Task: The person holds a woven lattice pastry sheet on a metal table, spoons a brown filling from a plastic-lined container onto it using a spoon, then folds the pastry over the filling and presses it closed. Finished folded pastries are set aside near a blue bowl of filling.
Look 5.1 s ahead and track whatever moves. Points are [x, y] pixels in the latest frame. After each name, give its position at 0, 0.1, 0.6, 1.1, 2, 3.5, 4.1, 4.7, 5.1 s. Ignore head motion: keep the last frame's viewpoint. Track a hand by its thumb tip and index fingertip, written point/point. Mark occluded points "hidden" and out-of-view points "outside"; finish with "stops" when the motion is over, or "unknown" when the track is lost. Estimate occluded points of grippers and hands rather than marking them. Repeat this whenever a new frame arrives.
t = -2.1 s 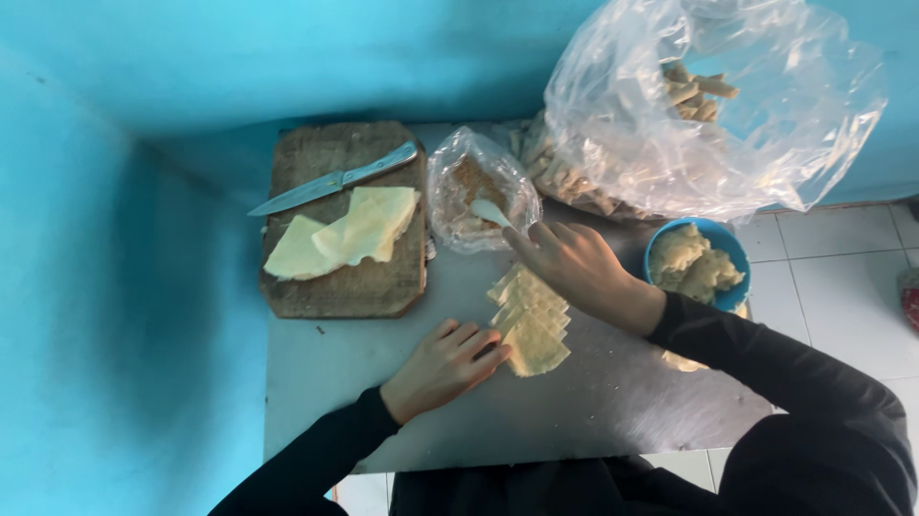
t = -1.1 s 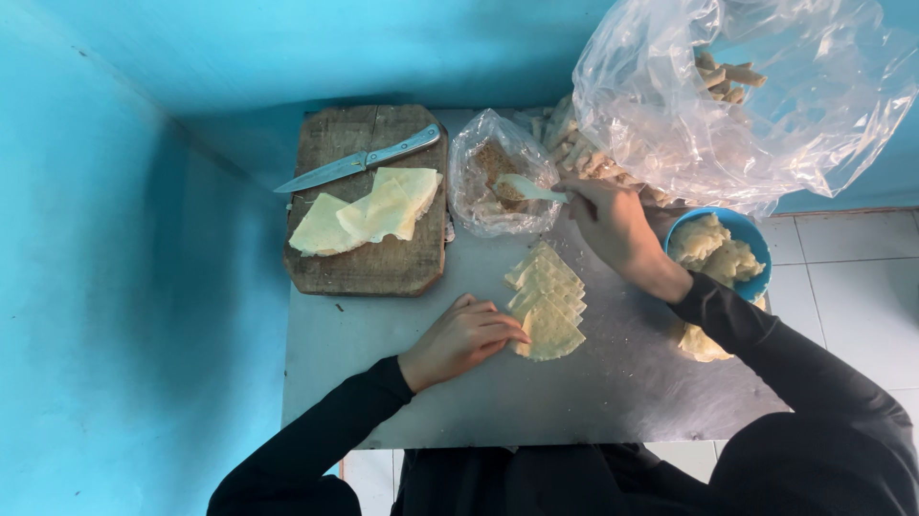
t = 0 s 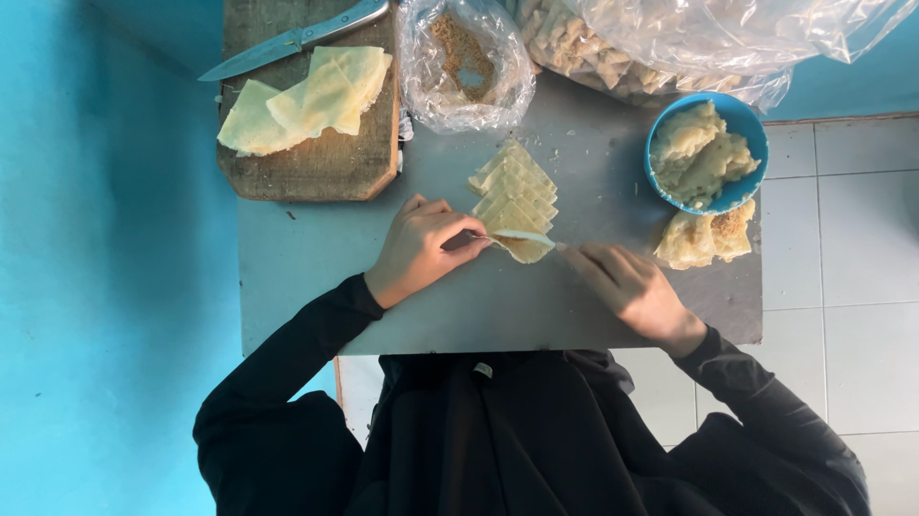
pale plastic spoon: [540, 239] [539, 247] [560, 238] [550, 250] [493, 95] [539, 250] [540, 131] [476, 75] [476, 75]
left hand: [487, 244]/[478, 234] [485, 247]/[478, 238] [474, 254]/[477, 243] [478, 258]/[475, 245] [482, 262]/[483, 251] [478, 252]/[479, 240] [476, 248]/[482, 236] [480, 244]/[485, 236] [490, 250]/[495, 237]
right hand: [592, 277]/[568, 244] [587, 282]/[566, 252] [595, 255]/[588, 235] [593, 253]/[584, 240] [524, 126]/[515, 100] [586, 273]/[564, 260] [593, 176]/[590, 159] [569, 261]/[552, 235] [559, 256]/[547, 244]

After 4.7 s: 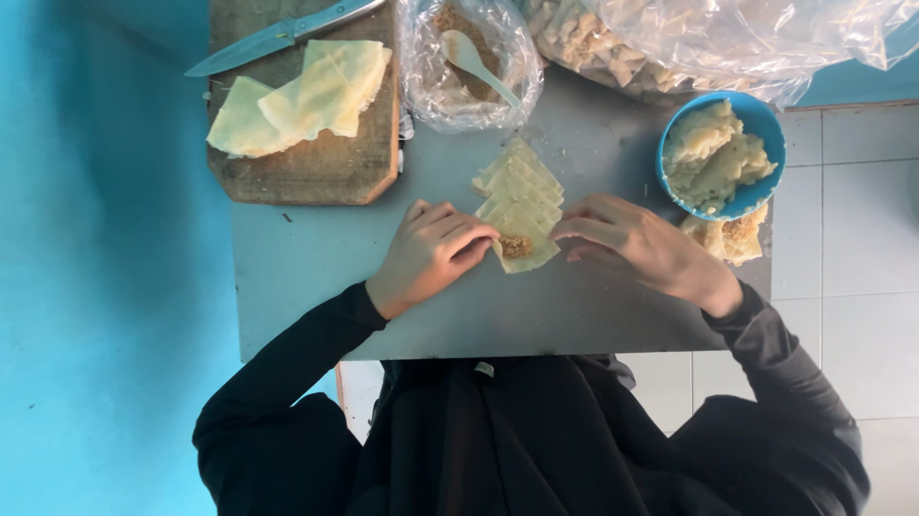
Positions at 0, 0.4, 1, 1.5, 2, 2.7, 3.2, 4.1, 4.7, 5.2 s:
left hand: [483, 245]/[489, 237] [493, 251]/[498, 238] [479, 261]/[498, 247] [479, 261]/[499, 250] [478, 264]/[501, 250] [505, 260]/[495, 252] [497, 263]/[494, 248] [495, 241]/[489, 235] [495, 246]/[493, 234] [492, 235]/[482, 233]
right hand: [575, 264]/[557, 237] [563, 257]/[552, 244] [534, 268]/[519, 240] [551, 277]/[527, 249] [548, 276]/[523, 261] [537, 256]/[533, 239] [546, 266]/[529, 245] [534, 240]/[528, 228] [550, 259]/[533, 230] [534, 233]/[532, 224]

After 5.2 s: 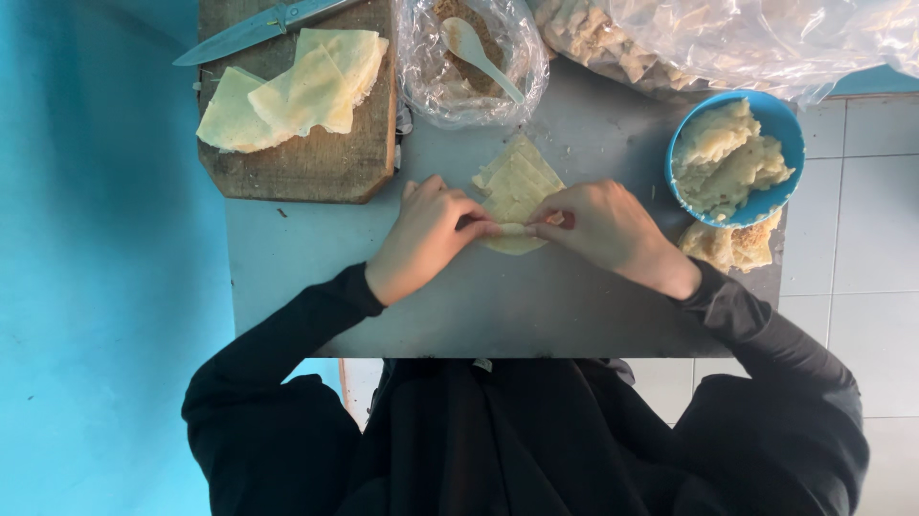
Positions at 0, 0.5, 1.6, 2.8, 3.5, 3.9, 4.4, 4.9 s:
thin yellow pastry wrapper: [513, 229] [511, 222] [515, 221] [516, 215] [514, 219] [511, 214] [545, 236] outside
left hand: [493, 232]/[483, 230] [497, 225]/[498, 211] [504, 228]/[498, 219] [500, 231]/[503, 214] [495, 227]/[506, 207] [486, 247]/[491, 199] [479, 254]/[475, 238] [477, 270]/[495, 242]
right hand: [536, 232]/[535, 222] [542, 232]/[523, 216] [529, 227]/[524, 210] [530, 234]/[525, 209] [530, 232]/[525, 213] [528, 230]/[528, 204] [559, 241]/[553, 227] outside

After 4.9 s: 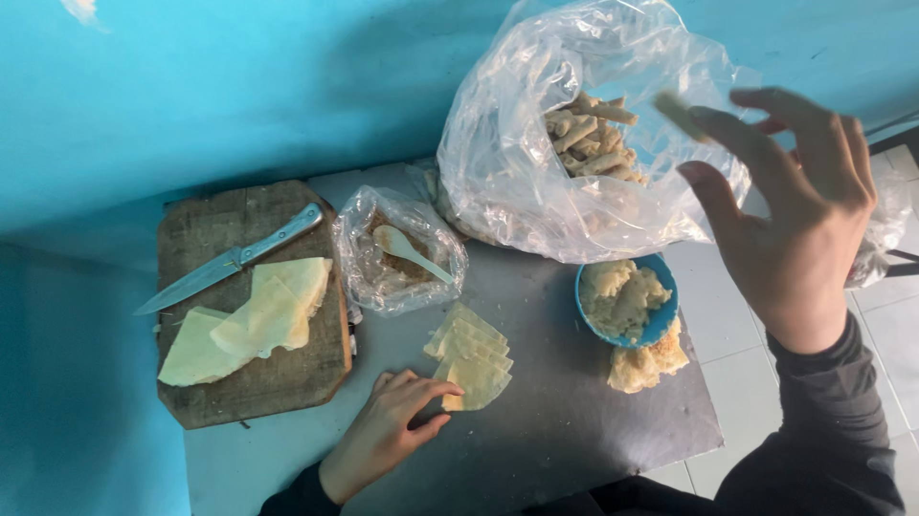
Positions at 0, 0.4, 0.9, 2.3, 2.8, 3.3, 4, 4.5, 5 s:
pale plastic spoon: [411, 254] [411, 254] [415, 251] [446, 250] [471, 257] [513, 345] [498, 377] [510, 358] [502, 285]
thin yellow pastry wrapper: [472, 383] [477, 378] [483, 369] [483, 365] [481, 366] [481, 362] [479, 369] stops
left hand: [446, 424]/[456, 393] [445, 410]/[454, 397] [448, 402]/[458, 389] [451, 400]/[459, 387] [446, 396]/[449, 382] [456, 386]/[445, 377] [455, 388]/[446, 377] [448, 391]/[441, 380] [452, 395]/[453, 380]
right hand: [706, 174]/[726, 143] [497, 311]/[498, 285] [447, 267]/[453, 258] [478, 245]/[461, 237] [516, 249]/[500, 247] [554, 338]/[540, 328] [551, 397]/[530, 385] [552, 354]/[536, 342] [555, 302]/[540, 283]

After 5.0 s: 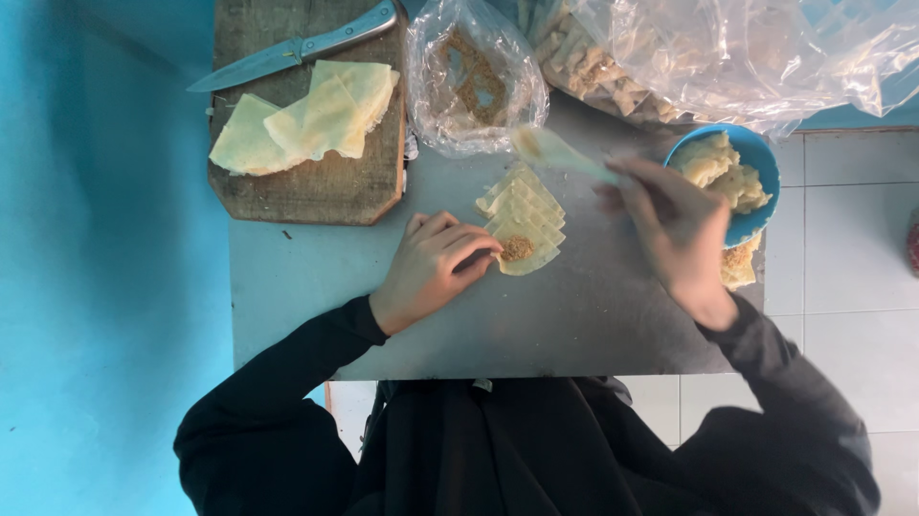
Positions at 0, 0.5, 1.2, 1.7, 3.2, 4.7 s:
pale plastic spoon: [572, 159] [499, 118] stops
left hand: [490, 263]/[495, 248] [492, 260]/[496, 246] [489, 277]/[506, 255] [478, 271]/[501, 253] [500, 281]/[502, 252] [491, 262]/[495, 247]
right hand: [627, 187]/[616, 164] [572, 244]/[563, 219] [565, 273]/[545, 244] [531, 265]/[527, 241] [552, 280]/[536, 259] [543, 269]/[526, 244]

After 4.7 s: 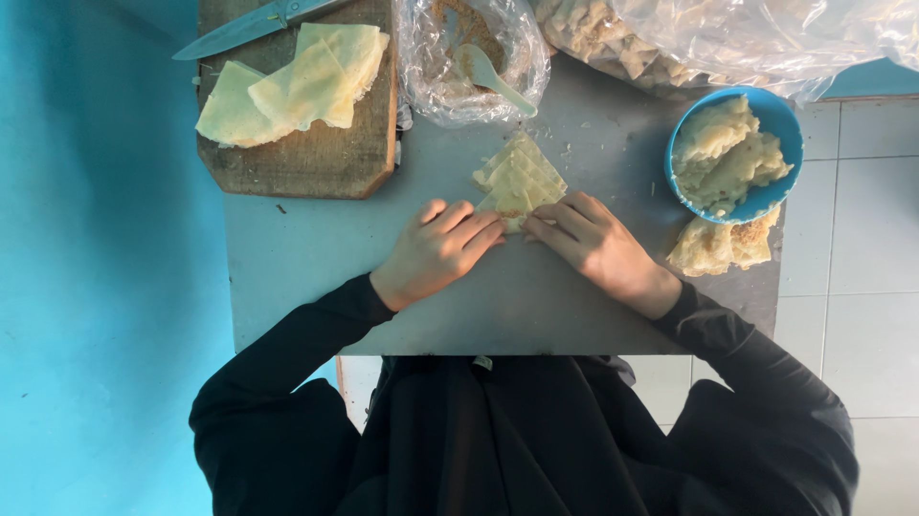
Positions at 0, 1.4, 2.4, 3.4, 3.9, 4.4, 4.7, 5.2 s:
thin yellow pastry wrapper: [514, 221] [515, 214] [511, 208] [514, 195] [514, 187] [512, 180] [523, 166] hidden
left hand: [492, 239]/[496, 223] [500, 223]/[489, 213] [496, 219]/[496, 206] [484, 216]/[499, 192] [501, 203]/[500, 187] [497, 208]/[492, 170] [489, 222]/[480, 199] [484, 229]/[478, 213]
right hand: [546, 246]/[528, 220] [534, 226]/[534, 209] [533, 226]/[524, 201] [547, 222]/[521, 189] [548, 215]/[522, 178] [527, 193]/[520, 169] [534, 176]/[534, 156] [800, 119]/[798, 92]

